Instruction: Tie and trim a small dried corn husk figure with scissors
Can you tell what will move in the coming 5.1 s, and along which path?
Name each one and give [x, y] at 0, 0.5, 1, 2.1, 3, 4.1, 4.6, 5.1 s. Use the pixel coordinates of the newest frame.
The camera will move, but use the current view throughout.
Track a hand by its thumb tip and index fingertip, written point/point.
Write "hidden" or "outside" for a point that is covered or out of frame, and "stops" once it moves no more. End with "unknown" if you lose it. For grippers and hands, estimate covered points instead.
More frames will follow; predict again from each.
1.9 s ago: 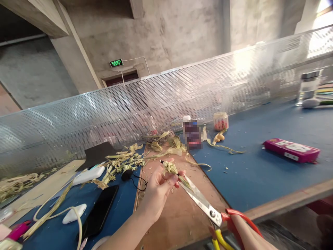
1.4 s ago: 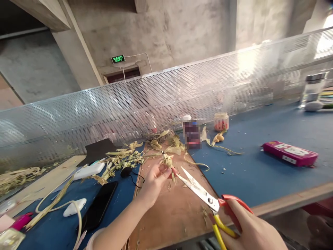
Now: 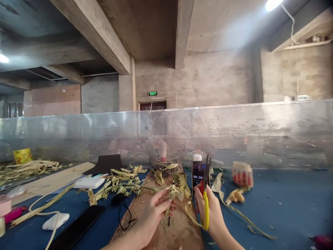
red and yellow handled scissors: [204, 187] [207, 188] [201, 189] [201, 189] [196, 194] [190, 202] [191, 201] [191, 198]
small dried corn husk figure: [172, 193] [178, 198] [182, 205] [183, 204] [179, 195] [173, 203] [173, 206] [177, 199]
left hand: [171, 200]/[172, 190] [175, 206]/[178, 197] [178, 211]/[183, 203] [180, 211]/[182, 200] [175, 202]/[175, 192] [171, 197]/[172, 201] [169, 197]/[170, 202] [174, 202]/[175, 197]
right hand: [195, 188]/[196, 194] [194, 189]/[190, 187] [188, 193]/[187, 196] [187, 192]/[190, 200] [186, 194]/[191, 214] [178, 204]/[185, 227] [178, 204]/[184, 221] unknown

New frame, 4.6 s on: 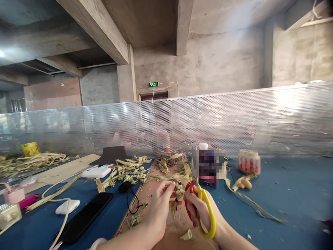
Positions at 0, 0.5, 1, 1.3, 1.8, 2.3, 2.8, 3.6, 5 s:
red and yellow handled scissors: [197, 187] [197, 184] [197, 181] [189, 191] [188, 192] [188, 193] [188, 193] hidden [188, 195]
small dried corn husk figure: [179, 192] [183, 185] [168, 170] [168, 171] [169, 173] [168, 173] [168, 172] stops
left hand: [175, 184]/[177, 188] [181, 188]/[181, 184] [170, 176]/[169, 168] [170, 176]/[167, 169] [171, 177]/[167, 170] [171, 178]/[167, 171] [170, 177]/[166, 170] [168, 174]/[167, 167] [167, 174]/[162, 168]

